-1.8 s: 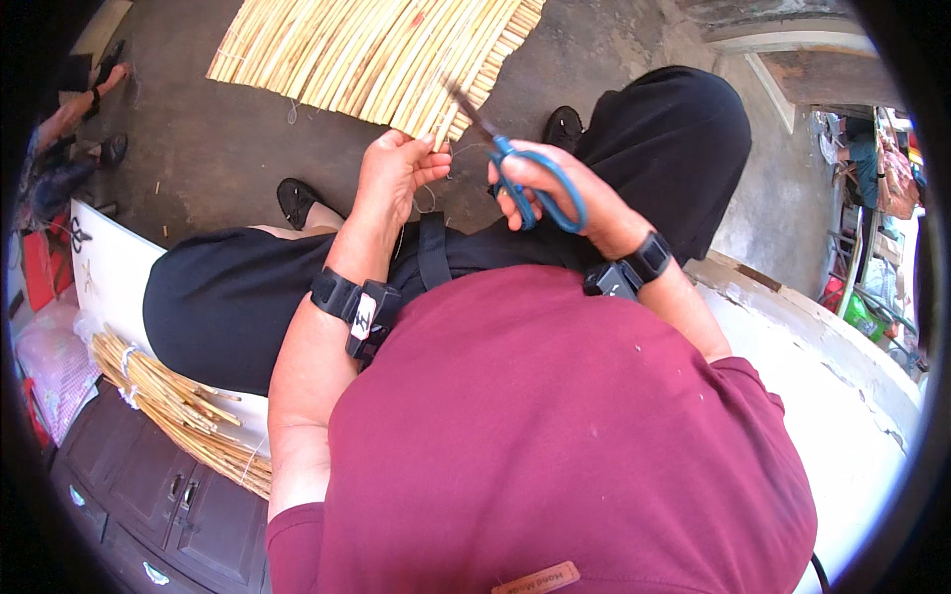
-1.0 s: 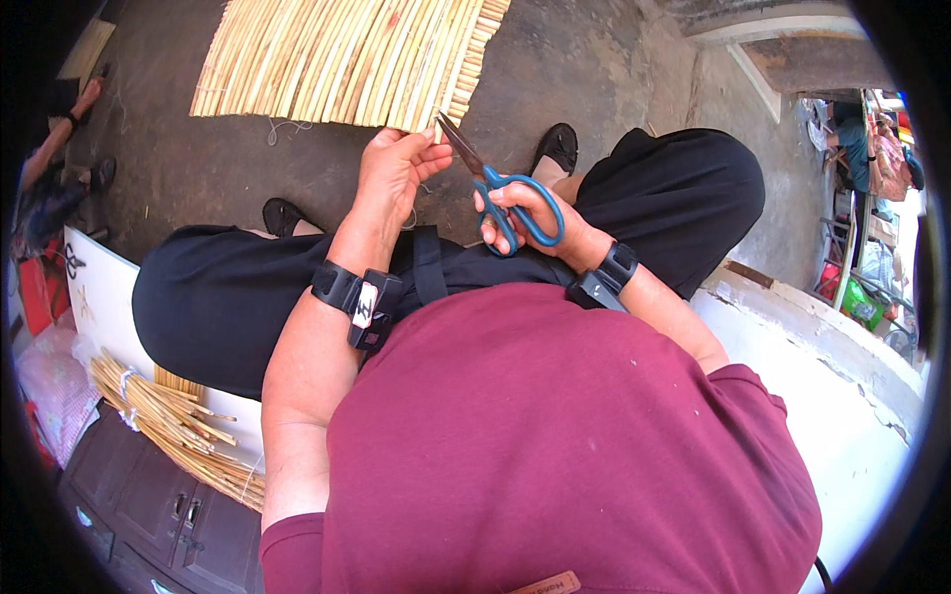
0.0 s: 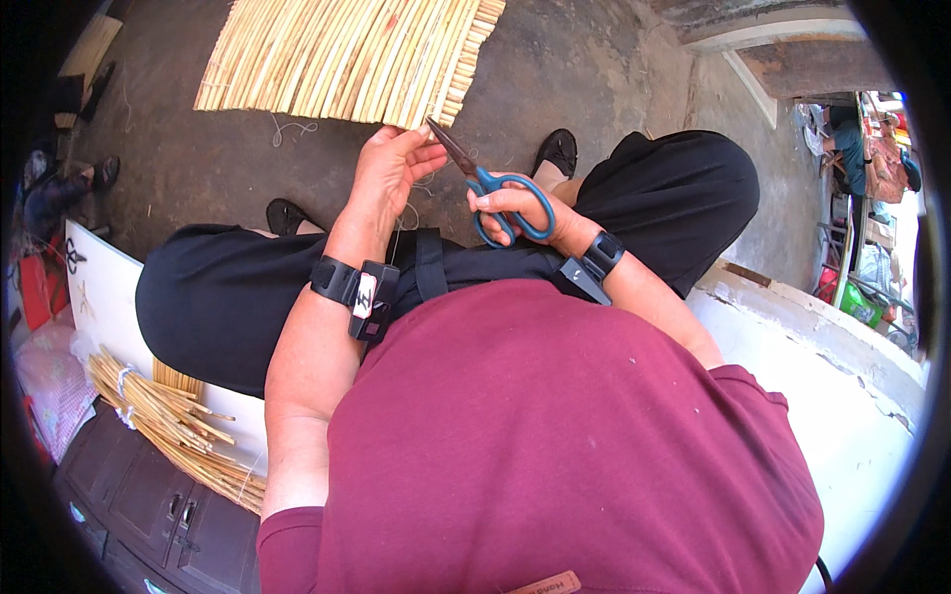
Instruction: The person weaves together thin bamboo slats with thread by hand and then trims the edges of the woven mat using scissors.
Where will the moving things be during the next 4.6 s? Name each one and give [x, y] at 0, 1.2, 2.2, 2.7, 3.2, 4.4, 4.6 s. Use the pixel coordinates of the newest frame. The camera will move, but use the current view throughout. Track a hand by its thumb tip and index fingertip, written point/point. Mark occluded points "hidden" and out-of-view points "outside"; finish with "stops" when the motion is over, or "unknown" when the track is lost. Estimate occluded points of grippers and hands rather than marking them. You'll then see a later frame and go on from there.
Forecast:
blue-handled scissors: [483, 180] [473, 167] [467, 160] [460, 145] [454, 152] [478, 90] [465, 90]
thin white thread: [415, 202] [427, 193] [428, 177] [423, 185] [423, 173] [428, 163] [435, 158]
left hand: [426, 126]/[427, 125] [411, 118]/[423, 123] [409, 118]/[414, 129] [406, 117]/[412, 130] [406, 116]/[414, 128] [412, 131]/[413, 120] [410, 135]/[415, 137]
right hand: [481, 199]/[475, 209] [474, 193]/[481, 190] [466, 189]/[469, 186] [457, 146]/[444, 160] [453, 178]/[461, 175] [453, 103]/[459, 92] [434, 102]/[437, 93]

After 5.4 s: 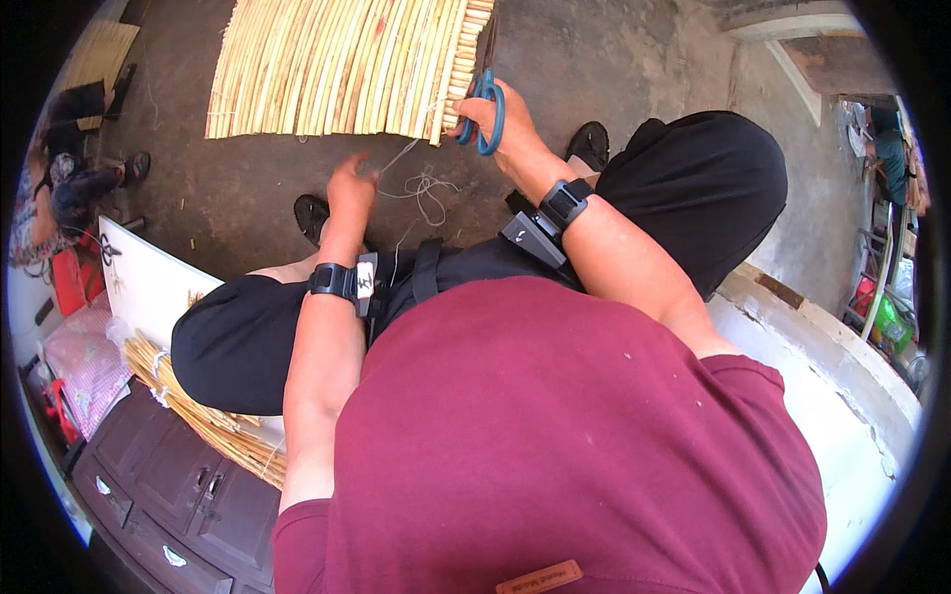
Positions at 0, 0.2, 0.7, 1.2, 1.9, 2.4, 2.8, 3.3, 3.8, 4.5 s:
blue-handled scissors: [484, 89] [485, 90] [481, 94] [480, 92] [482, 94] [479, 98] [473, 101] [475, 103] [472, 98] [460, 94]
woven bamboo slat mat: [351, 62] [348, 64] [348, 65] [344, 66] [346, 66] [349, 65] [350, 61] [351, 64] [349, 64] outside
left hand: [376, 174]/[369, 158] [400, 147]/[397, 135] [427, 141]/[428, 140] [362, 176]/[361, 172] [421, 147]/[425, 141] [404, 153]/[408, 149] [420, 122]/[410, 117] [407, 120]/[409, 125] [366, 142]/[355, 127] outside
right hand: [456, 102]/[457, 91] [453, 100]/[452, 93] [453, 107]/[451, 102] [451, 106]/[448, 100] [454, 107]/[446, 104] [451, 112]/[442, 110] [447, 118]/[436, 111] [447, 113]/[442, 109] [446, 110]/[443, 114] [438, 125]/[417, 115]

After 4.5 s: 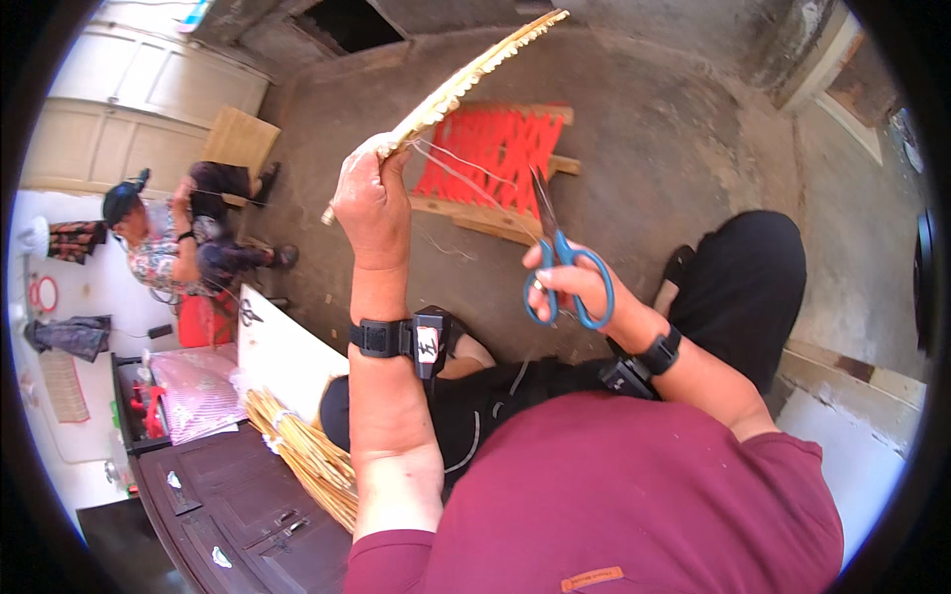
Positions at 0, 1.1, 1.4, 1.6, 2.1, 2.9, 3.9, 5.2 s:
blue-handled scissors: [559, 249] [530, 269] [530, 282] [546, 272] [505, 270] [467, 284] [469, 286] [458, 283]
woven bamboo slat mat: [446, 98] [299, 214] [251, 225] [321, 214] [531, 212] [517, 213] [513, 212] [501, 219]
thin white thread: [464, 171] [329, 284] [287, 345] [287, 345] [381, 310] [466, 278] [431, 271] [423, 273]
left hand: [402, 150]/[391, 145] [207, 264]/[213, 263] [175, 326]/[178, 320] [227, 312]/[232, 304] [434, 274]/[438, 272] [433, 278]/[439, 273] [444, 271]/[445, 279] [421, 279]/[423, 278]
right hand: [545, 274]/[532, 264] [522, 296]/[514, 279] [525, 317]/[513, 292] [528, 301]/[521, 268] [500, 300]/[499, 280] [458, 300]/[478, 302] [462, 304]/[482, 305] [451, 294]/[474, 302]

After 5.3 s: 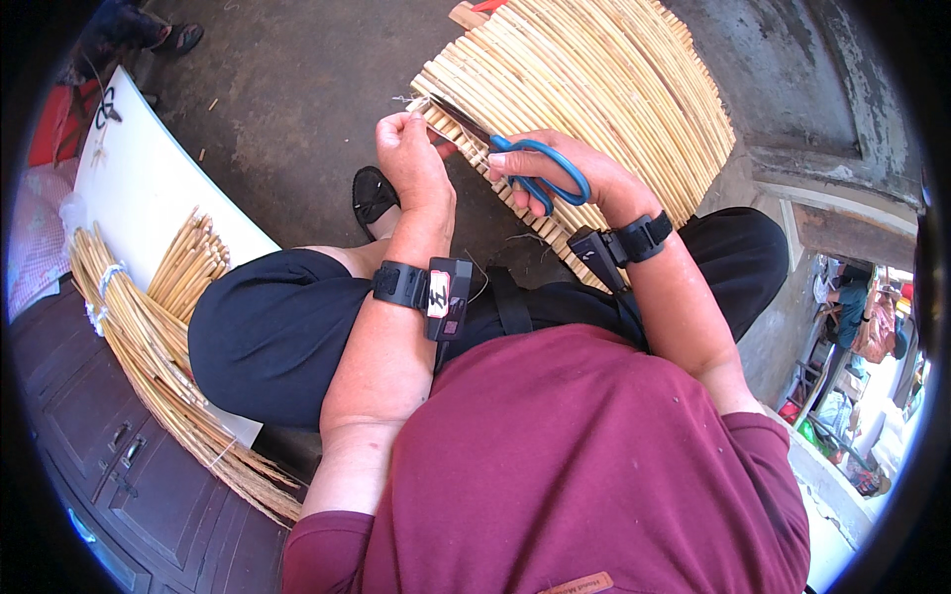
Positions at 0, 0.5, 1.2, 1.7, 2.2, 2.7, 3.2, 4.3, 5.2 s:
blue-handled scissors: [499, 146] [502, 146] [492, 141] [484, 142] [496, 89] [525, 104] [490, 168] [482, 169] [496, 183]
thin white thread: [419, 107] [432, 127] [421, 106] [430, 127] [426, 137] stops
left hand: [414, 113]/[413, 111] [409, 102]/[415, 103] [417, 103]/[422, 107] [415, 107]/[420, 109] [398, 105]/[403, 104] [376, 111]/[385, 110] [380, 119]/[388, 119] [394, 124]/[397, 121] [389, 124]/[394, 122]
right hand: [491, 155]/[498, 178] [491, 156]/[498, 177] [481, 150]/[494, 171] [470, 160]/[494, 176] [481, 104]/[478, 121] [519, 114]/[511, 140] [483, 178]/[493, 207] [470, 182]/[489, 203] [489, 198]/[505, 217]

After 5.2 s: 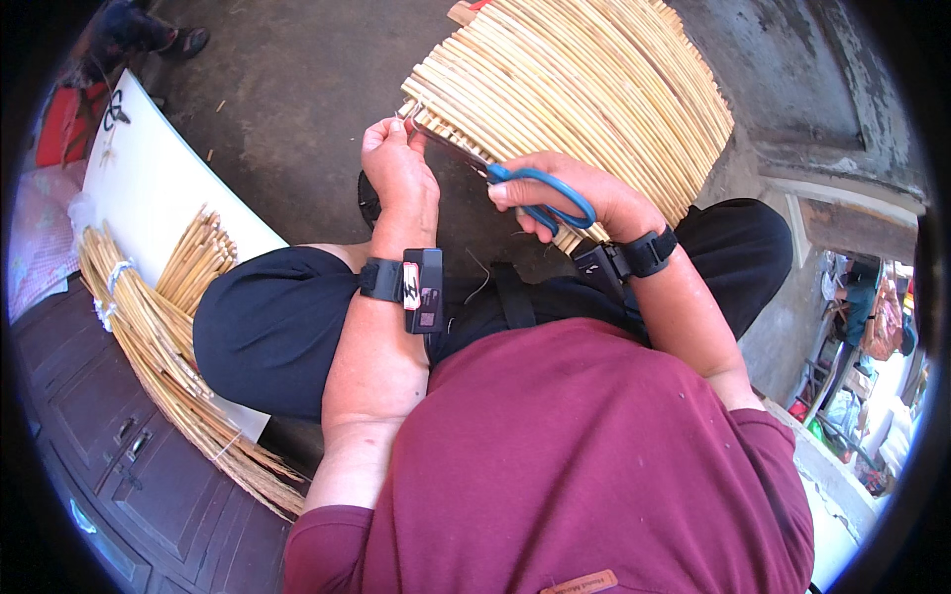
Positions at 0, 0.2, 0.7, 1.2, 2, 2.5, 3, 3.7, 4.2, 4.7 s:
blue-handled scissors: [496, 174] [475, 155] [488, 158] [476, 156] [464, 141] [464, 140] [455, 150] [571, 67] [553, 69] [516, 61]
woven bamboo slat mat: [574, 101] [575, 98] [574, 100] [574, 99] [575, 98] [575, 99] [576, 100] [583, 117] [597, 115] [600, 103]
thin white thread: [428, 135] [429, 134] [427, 134] [430, 136] [417, 122] [416, 119] [397, 122] [450, 186] [410, 122] [429, 135]
left hand: [393, 120]/[398, 118] [393, 118]/[398, 117] [391, 115]/[397, 115] [390, 115]/[397, 114] [395, 115]/[405, 113] [395, 114]/[406, 112] [371, 126]/[383, 122] [423, 130]/[424, 141] [367, 87]/[375, 81] [499, 62]/[510, 60]
right hand: [489, 188]/[507, 208] [465, 170]/[484, 193] [477, 173]/[497, 193] [462, 168]/[481, 192] [450, 153]/[474, 176] [449, 150]/[473, 178] [446, 169]/[463, 184] [554, 67]/[547, 85] [532, 75]/[533, 96] [518, 92]/[542, 39]

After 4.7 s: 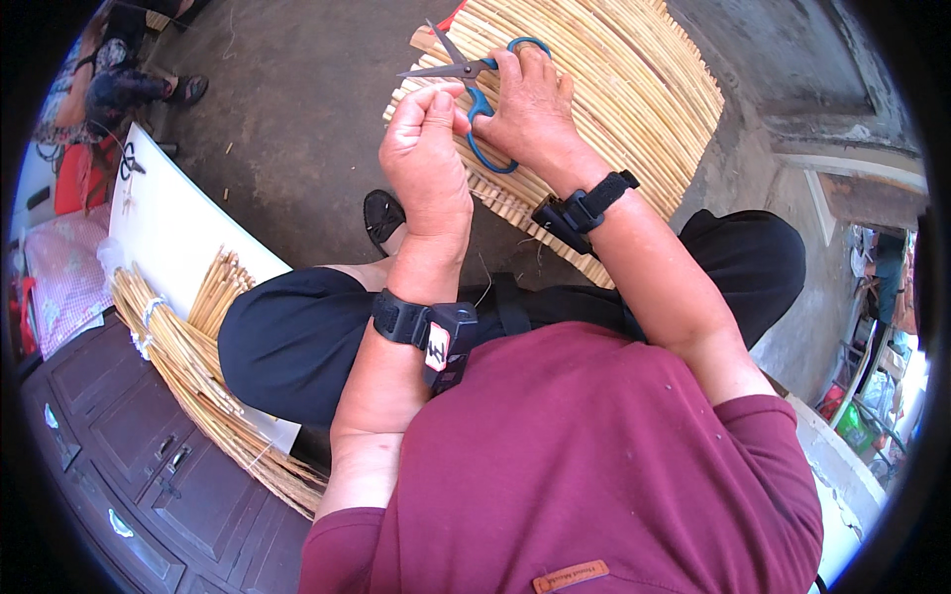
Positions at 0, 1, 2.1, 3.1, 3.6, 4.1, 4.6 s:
blue-handled scissors: [480, 79] [508, 98] [521, 156] [530, 132] [511, 168] [497, 161] [499, 72]
thin white thread: [406, 166] [445, 184] [452, 180] [454, 173] [454, 165] [453, 168] [461, 208]
left hand: [444, 93]/[457, 87] [365, 142]/[376, 139] [414, 135]/[409, 146] [381, 131]/[425, 140] [419, 135]/[435, 136] [423, 139]/[436, 140] [432, 153]/[445, 175]
right hand: [487, 109]/[502, 50] [502, 119]/[524, 94] [531, 176]/[544, 168] [536, 158]/[549, 142] [507, 173]/[519, 205] [489, 166]/[504, 196] [496, 95]/[505, 75]

